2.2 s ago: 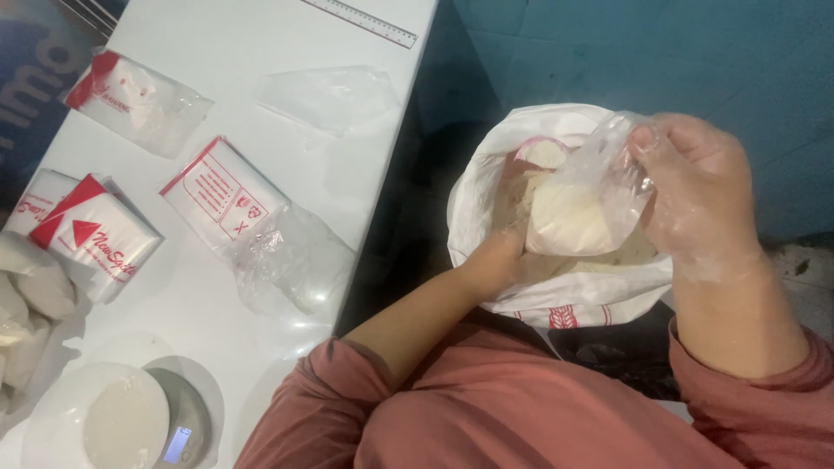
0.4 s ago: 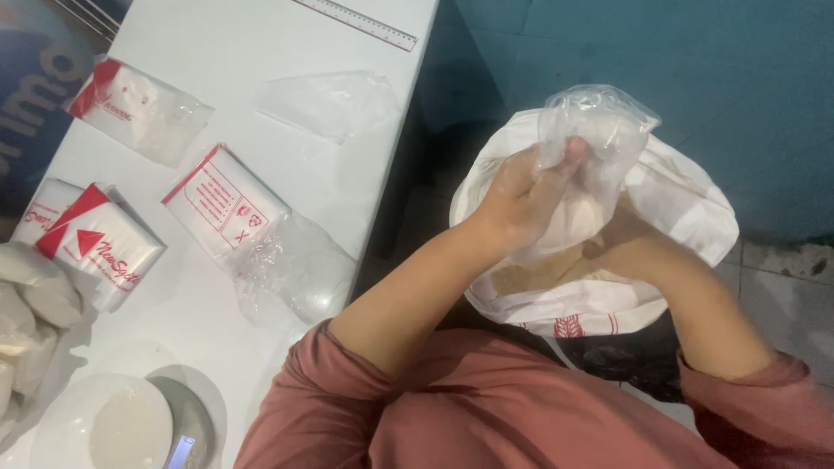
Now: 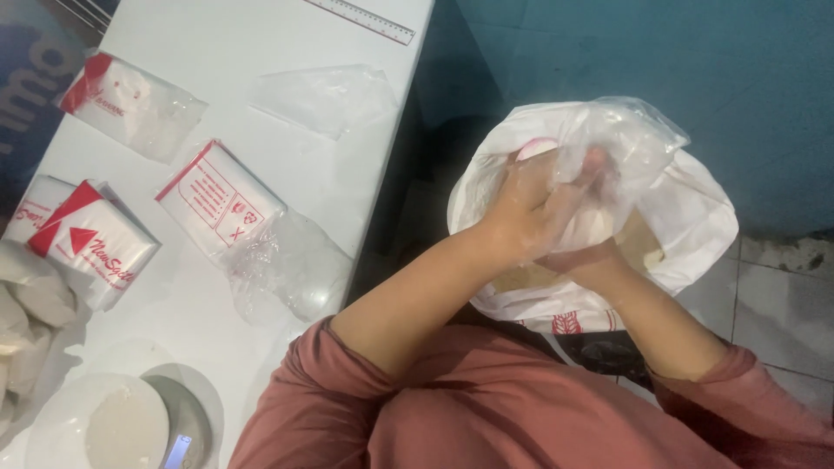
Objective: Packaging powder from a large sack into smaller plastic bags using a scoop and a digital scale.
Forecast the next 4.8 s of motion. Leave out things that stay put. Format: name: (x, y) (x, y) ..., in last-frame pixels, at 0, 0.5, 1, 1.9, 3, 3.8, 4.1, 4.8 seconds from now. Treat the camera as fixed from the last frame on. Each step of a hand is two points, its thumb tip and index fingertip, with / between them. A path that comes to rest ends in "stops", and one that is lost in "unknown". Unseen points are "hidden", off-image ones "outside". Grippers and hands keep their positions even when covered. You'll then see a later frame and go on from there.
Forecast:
clear plastic bag of powder: (602, 176) (629, 209) (620, 211) (637, 211) (528, 212) outside outside outside
left hand: (589, 168)/(599, 189) (622, 197)/(636, 184) (590, 269)/(559, 143) (581, 293)/(567, 193) (486, 293)/(474, 229) outside outside outside
right hand: (603, 230)/(603, 211) (596, 208)/(592, 199) (647, 173)/(634, 177) (741, 135)/(658, 164) (595, 139)/(524, 161) outside outside outside

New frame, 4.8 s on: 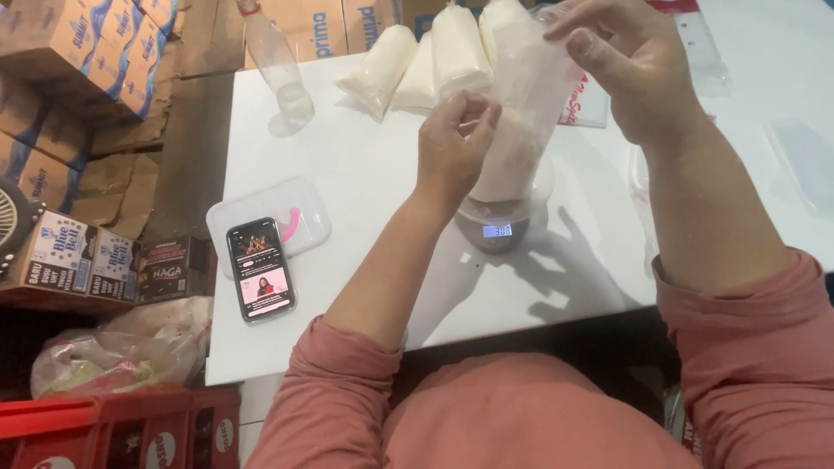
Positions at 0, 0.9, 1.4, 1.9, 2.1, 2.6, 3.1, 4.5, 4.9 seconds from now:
clear plastic bag of powder: (519, 124) (508, 117) (518, 128) (512, 123) (512, 127) (517, 142) stops
left hand: (492, 110)/(492, 115) (491, 113)/(475, 89) (497, 75)/(533, 32) (517, 76)/(503, 57) (514, 91)/(508, 15) (533, 84)/(505, 4) outside outside outside
right hand: (566, 34)/(555, 36) (588, 24)/(566, 29) (610, 44)/(555, 49) (600, 46)/(574, 37) (599, 60)/(562, 40) (638, 74)/(617, 12) (832, 203)/outside outside outside

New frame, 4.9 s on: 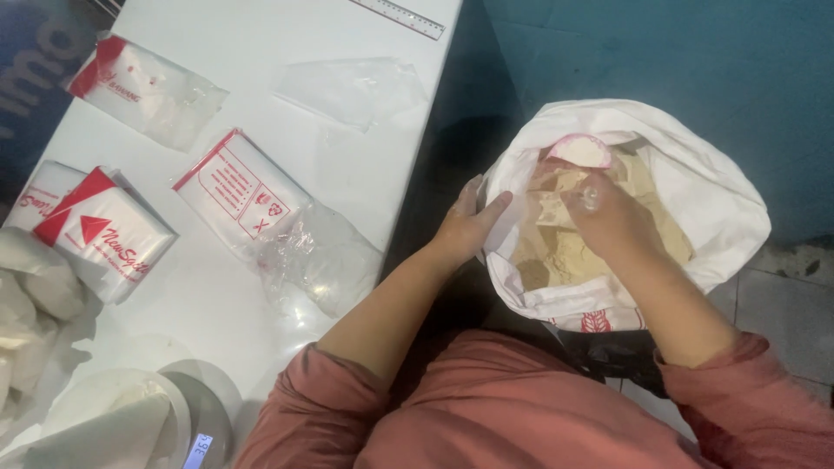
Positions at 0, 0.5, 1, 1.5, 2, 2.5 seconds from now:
clear plastic scoop: (560, 206) (554, 214) (609, 200) (521, 172) (235, 257) outside
left hand: (512, 191)/(478, 180) (501, 178)/(480, 181) (536, 211)/(527, 152) (395, 251)/(383, 140) outside unknown
right hand: (558, 197)/(573, 195) (569, 193)/(572, 197) (623, 179)/(620, 179) (517, 145)/(515, 155) (197, 232)/(234, 249) outside

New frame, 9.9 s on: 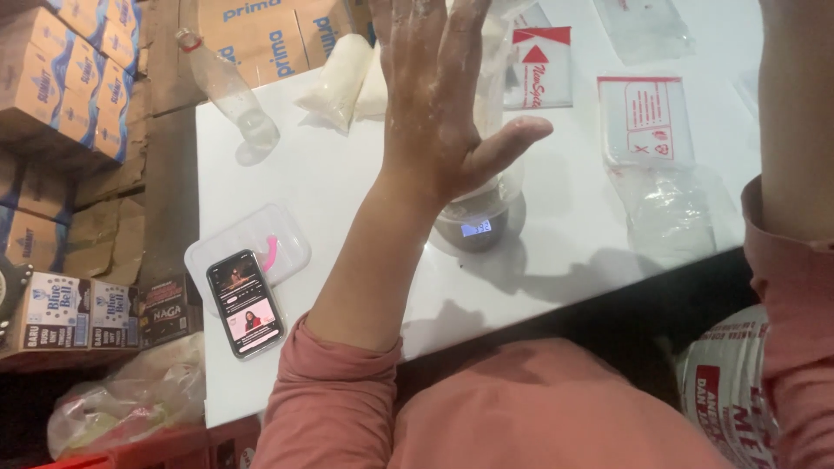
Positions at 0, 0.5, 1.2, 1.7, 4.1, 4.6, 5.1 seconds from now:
clear plastic scoop: hidden outside outside outside hidden hidden (749, 83)
left hand: (551, 125)/outside outside outside outside (395, 120)/outside (399, 126)/outside (664, 177)/outside

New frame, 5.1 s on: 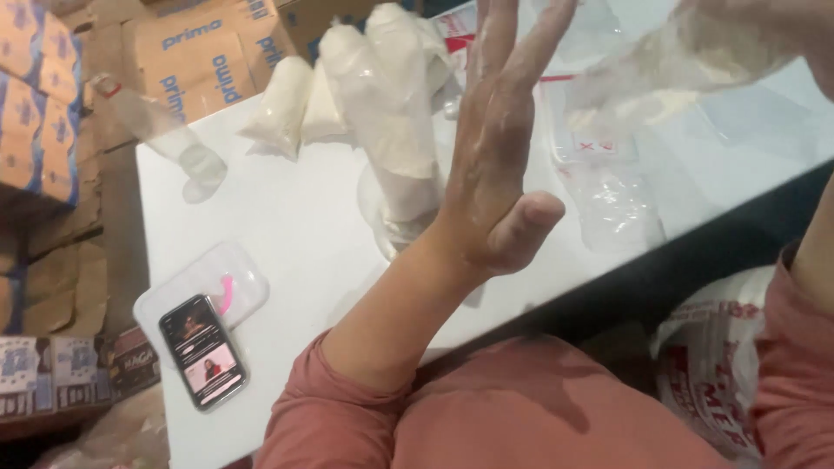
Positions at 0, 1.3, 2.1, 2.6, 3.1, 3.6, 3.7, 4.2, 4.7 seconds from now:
clear plastic bag of powder: (397, 137) (397, 137) (397, 137) (397, 137) (393, 135) (456, 133) (478, 156) (519, 194) (525, 204)
left hand: (547, 209)/(552, 17) outside outside (556, 171)/(524, 82) (333, 83)/(318, 98) (335, 34)/(327, 70) (380, 77)/(398, 83) (457, 167)/(487, 165) (468, 174)/(503, 173)
right hand: (699, 7)/(700, 4) outside outside (530, 152)/(538, 54) (420, 55)/(432, 64) outside/(535, 16) (520, 29)/(549, 41) (586, 151)/(600, 151) (614, 176)/(616, 172)

